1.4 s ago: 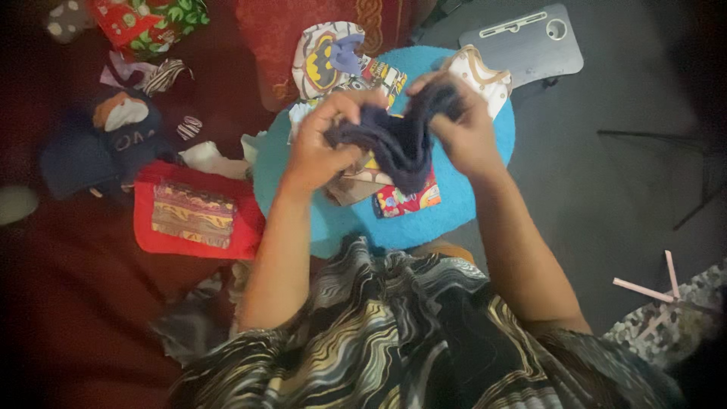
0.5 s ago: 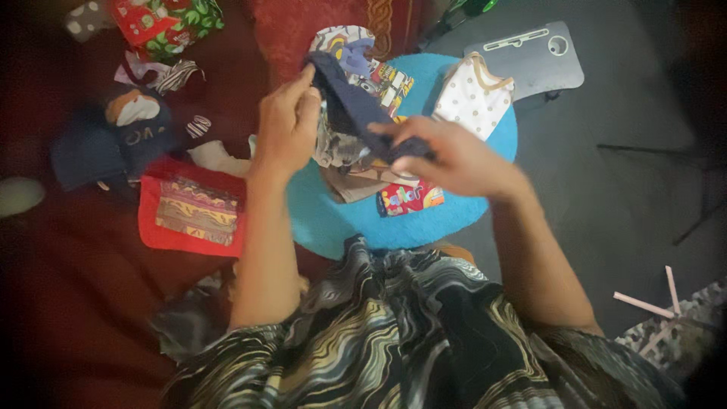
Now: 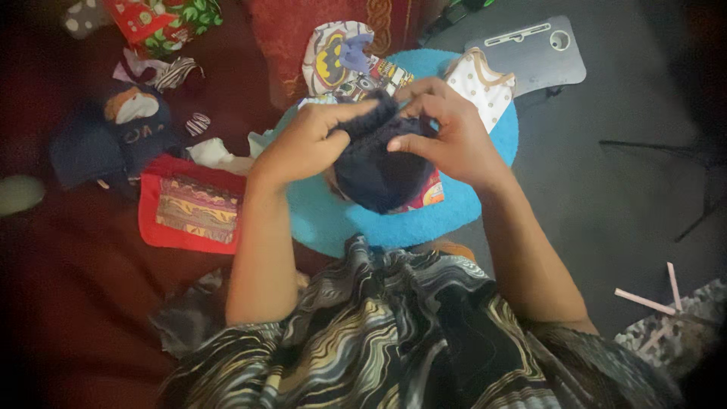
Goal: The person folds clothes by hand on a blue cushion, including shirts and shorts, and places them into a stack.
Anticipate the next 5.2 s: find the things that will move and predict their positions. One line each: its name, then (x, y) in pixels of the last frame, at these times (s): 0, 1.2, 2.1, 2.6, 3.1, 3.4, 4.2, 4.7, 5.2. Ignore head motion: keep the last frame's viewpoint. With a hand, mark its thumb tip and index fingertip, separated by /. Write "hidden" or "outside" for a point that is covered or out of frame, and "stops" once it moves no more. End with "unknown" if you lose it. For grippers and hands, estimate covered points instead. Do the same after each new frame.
navy blue shorts: (381, 159) (419, 140) (514, 66) (489, 84) (456, 93) stops
Batman shirt with yellow sleeves: (370, 150) (370, 150) (370, 150) (370, 150) (425, 65) (384, 91) (317, 126) (196, 115) (255, 122)
light blue printed garment: (312, 106) (312, 106) (312, 106) (312, 106) (337, 117) (328, 126) (337, 68) stops
left hand: (339, 137)/(371, 105) (378, 185)/(385, 162) (422, 86)/(424, 89) (426, 128)/(418, 114) (390, 167)/(379, 149) (338, 158)/(317, 136) (325, 158)/(341, 160) (343, 157)/(354, 139) (275, 148)/(300, 139)
right hand: (390, 146)/(396, 118) (423, 205)/(411, 177) (517, 89)/(502, 93) (427, 143)/(448, 111) (391, 170)/(392, 144) (378, 186)/(387, 151) (392, 144)/(379, 145) (345, 179)/(358, 126) (449, 128)/(438, 129)

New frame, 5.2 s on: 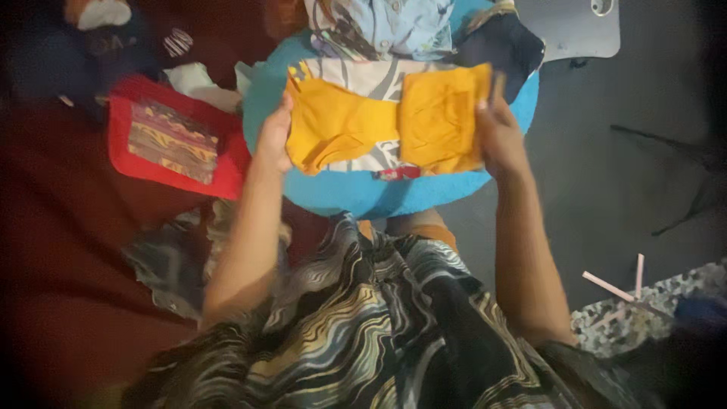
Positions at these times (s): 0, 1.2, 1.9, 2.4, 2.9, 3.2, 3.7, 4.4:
Batman shirt with yellow sleeves: (361, 117) (395, 125) (392, 125) (383, 138) (404, 158) stops
yellow shorts: (445, 118) (468, 25) (468, 25) (468, 25) outside (377, 123) (427, 127) hidden
left hand: (283, 94)/(313, 88) (327, 154)/(322, 147) (319, 152)/(309, 144) (337, 145)/(336, 118) (357, 123)/(358, 117) (344, 107)/(360, 94) (407, 129)/(408, 98) (363, 154)/(357, 117)
right hand: (485, 104)/(469, 101) (429, 150)/(431, 139) (458, 145)/(474, 135) (400, 132)/(406, 103) (429, 58)/(429, 38) (390, 195)/(371, 183) (424, 128)/(449, 88) (502, 124)/(482, 116)

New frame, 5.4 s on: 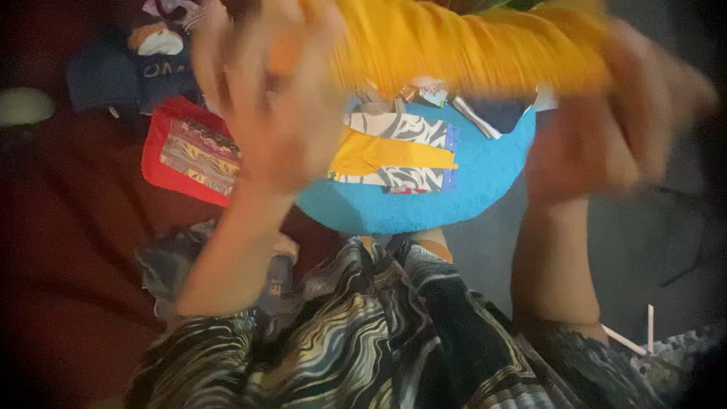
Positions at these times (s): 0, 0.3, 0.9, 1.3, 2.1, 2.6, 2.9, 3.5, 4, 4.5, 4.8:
Batman shirt with yellow sleeves: (390, 152) (390, 152) (390, 152) (390, 152) (390, 152) (390, 152) (390, 152) (390, 152) (397, 118) (363, 98) (341, 105)
yellow shorts: (454, 48) (393, 199) (410, 99) (372, 182) (381, 109) (393, 166) (391, 162) (390, 158) (387, 160) (383, 154) (337, 139)
left hand: (346, 83)/(325, 74) (343, 168)/(332, 169) (337, 78)/(325, 56) (341, 122)/(372, 90) (335, 93)/(327, 62) (345, 152)/(344, 146) (335, 147)/(333, 142) (396, 181)/(398, 152) (423, 208)/(426, 177) (366, 153)/(378, 143) (319, 132)/(347, 139)
right hand: (516, 83)/(513, 73) (469, 177)/(463, 171) (427, 174)/(416, 157) (406, 153)/(409, 139) (429, 153)/(433, 133) (447, 153)/(443, 149) (448, 139)/(448, 138) (415, 159)/(430, 139) (439, 167)/(440, 175) (425, 158)/(428, 140) (339, 156)/(345, 131)

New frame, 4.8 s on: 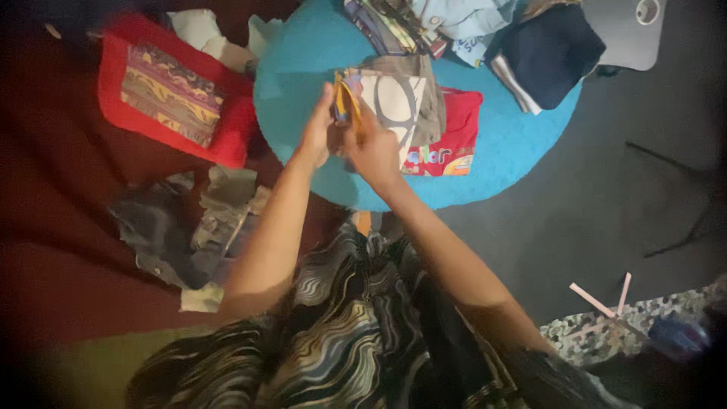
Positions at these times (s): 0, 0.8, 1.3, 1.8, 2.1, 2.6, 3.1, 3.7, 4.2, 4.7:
Batman shirt with yellow sleeves: (384, 117) (391, 113) (432, 129) (609, 78) (575, 72) (600, 72) stops
red shirt with colorful lettering: (451, 134) (451, 134) (451, 134) (451, 134) (451, 134) (451, 134) (467, 145) (442, 151) (433, 149) (585, 144)
tan shorts: (418, 85) (418, 85) (418, 85) (418, 85) (418, 85) (405, 134) (378, 116) (362, 132) stops
left hand: (324, 90)/(358, 98) (356, 110)/(350, 116) (347, 125)/(363, 112) (526, 53)/(526, 33) (503, 57)/(493, 39) (398, 107)/(373, 76) (365, 113)/(326, 90) (388, 120)/(423, 124) (387, 119)/(402, 114) (508, 107)/(491, 102)
right hand: (349, 127)/(358, 95) (396, 126)/(414, 119) (442, 144)/(479, 119) (600, 84)/(579, 75) (577, 77)/(594, 73) (504, 104)/(516, 87) (455, 143)/(456, 128) (407, 154)/(437, 122) (393, 207)/(411, 143) (581, 120)/(566, 100)

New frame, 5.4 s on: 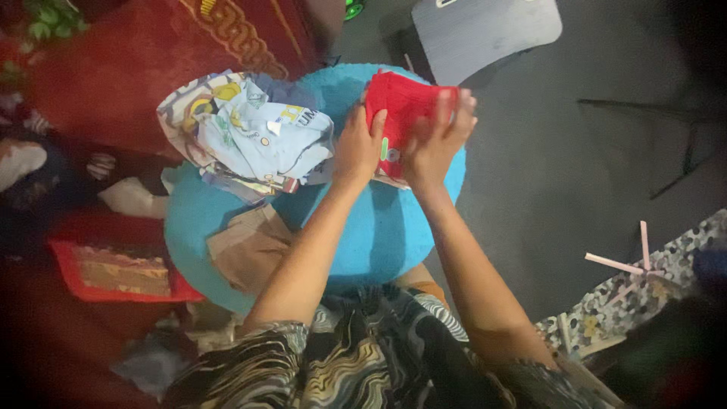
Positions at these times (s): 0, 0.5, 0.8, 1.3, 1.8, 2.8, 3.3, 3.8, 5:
light blue printed garment: (273, 131) (273, 131) (273, 131) (223, 142) (141, 289) stops
red shirt with colorful lettering: (409, 123) (379, 127) (373, 151) (345, 251) stops
green camouflage print shirt: (259, 185) (259, 185) (259, 185) (223, 167) (264, 297) (306, 250) (280, 236) (316, 262) (344, 251)
dark green shorts: hidden hidden hidden hidden hidden hidden hidden (285, 273) (310, 234)
left hand: (382, 111)/(367, 94) (355, 165)/(351, 151) (292, 198)/(288, 183) (222, 163)/(223, 158) (246, 241)/(262, 226) (229, 278)/(206, 247) (270, 246)/(251, 222) (266, 213)/(246, 188) (301, 217)/(291, 195)
right hand: (424, 119)/(446, 93) (375, 127)/(391, 93) (373, 138)/(391, 104) (325, 201)/(335, 171) (270, 285)/(268, 265) (328, 238)/(323, 239) (271, 218)/(289, 212) (314, 251)/(317, 226) (343, 223)/(341, 224)

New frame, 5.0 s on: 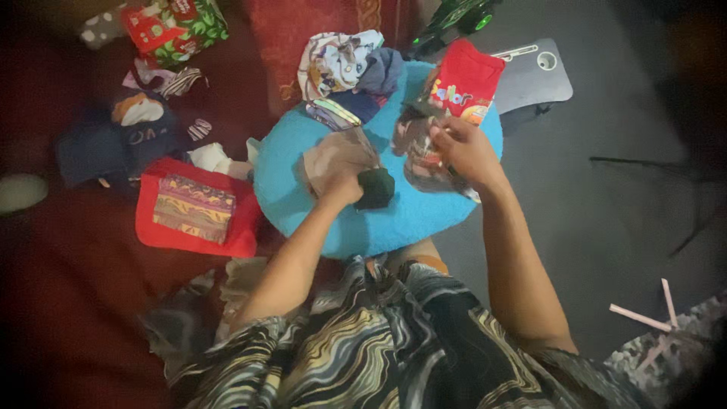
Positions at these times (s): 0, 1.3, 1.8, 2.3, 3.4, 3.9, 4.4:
green camouflage print shirt: (429, 150) (375, 122) (372, 141) (374, 97) (376, 163) stops
dark green shorts: (375, 187) (411, 73) stops
left hand: (367, 178)/(361, 162) (315, 140)/(304, 139) (285, 180)/(276, 155) (263, 114)/(246, 97) (322, 178)/(322, 182) (318, 216)/(317, 219) (318, 226)/(311, 228)
right hand: (434, 126)/(430, 131) (442, 124)/(438, 105) (471, 99)/(478, 90) (483, 92)/(492, 81) (432, 183)/(431, 185) (442, 194)/(445, 200) (440, 197)/(444, 203)

